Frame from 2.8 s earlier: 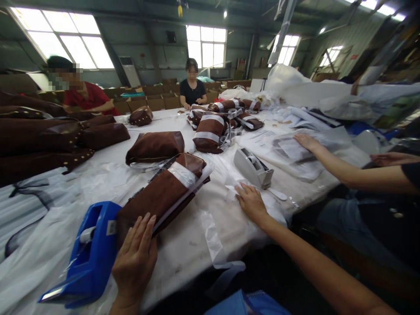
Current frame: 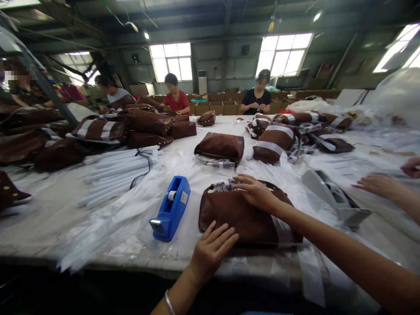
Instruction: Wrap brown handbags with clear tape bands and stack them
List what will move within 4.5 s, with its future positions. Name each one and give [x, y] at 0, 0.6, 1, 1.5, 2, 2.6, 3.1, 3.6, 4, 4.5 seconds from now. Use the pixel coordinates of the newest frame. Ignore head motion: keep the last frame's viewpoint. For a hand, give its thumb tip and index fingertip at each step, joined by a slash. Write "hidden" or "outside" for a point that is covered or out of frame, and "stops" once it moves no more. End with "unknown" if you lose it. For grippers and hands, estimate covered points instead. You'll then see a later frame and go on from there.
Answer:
translucent white wrapping strip: hidden hidden hidden [219, 176] [220, 170] [220, 178] [216, 160] [219, 170] [234, 201] [235, 217]
right hand: [240, 190]/[231, 189] [228, 193]/[225, 194] [224, 192]/[220, 195] [221, 179]/[219, 179] [226, 165]/[228, 164] [213, 178]/[224, 180] [215, 167]/[218, 169] [218, 173]/[217, 172] [242, 215]/[234, 216] [262, 263]/[249, 259]

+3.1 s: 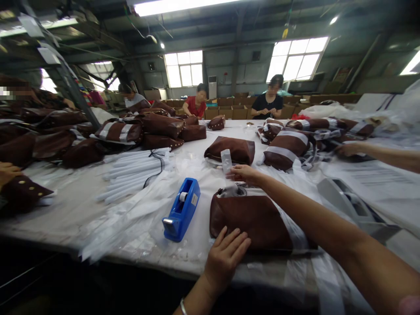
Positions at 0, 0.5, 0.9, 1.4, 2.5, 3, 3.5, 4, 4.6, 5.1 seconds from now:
brown handbag with tape band: [259, 222] [260, 222] [265, 219] [267, 218] stops
translucent white wrapping strip: [227, 164] [231, 173] [246, 205] [246, 222] [248, 226] [248, 223] [248, 228] [246, 225] stops
left hand: [237, 248]/[250, 241] [237, 249]/[254, 241] [239, 251]/[254, 241] [238, 249]/[252, 238] [239, 246]/[254, 235] [240, 247]/[254, 236] [235, 246]/[252, 233] [235, 250]/[251, 231] [242, 248]/[254, 234] [242, 247]/[254, 235]
right hand: [226, 170]/[228, 173] [230, 177]/[229, 175] [255, 220]/[246, 220] [274, 272]/[261, 266] outside [264, 258]/[254, 258] [264, 276]/[255, 274] [258, 269]/[252, 268] [278, 297]/[257, 281] [266, 301]/[251, 293]

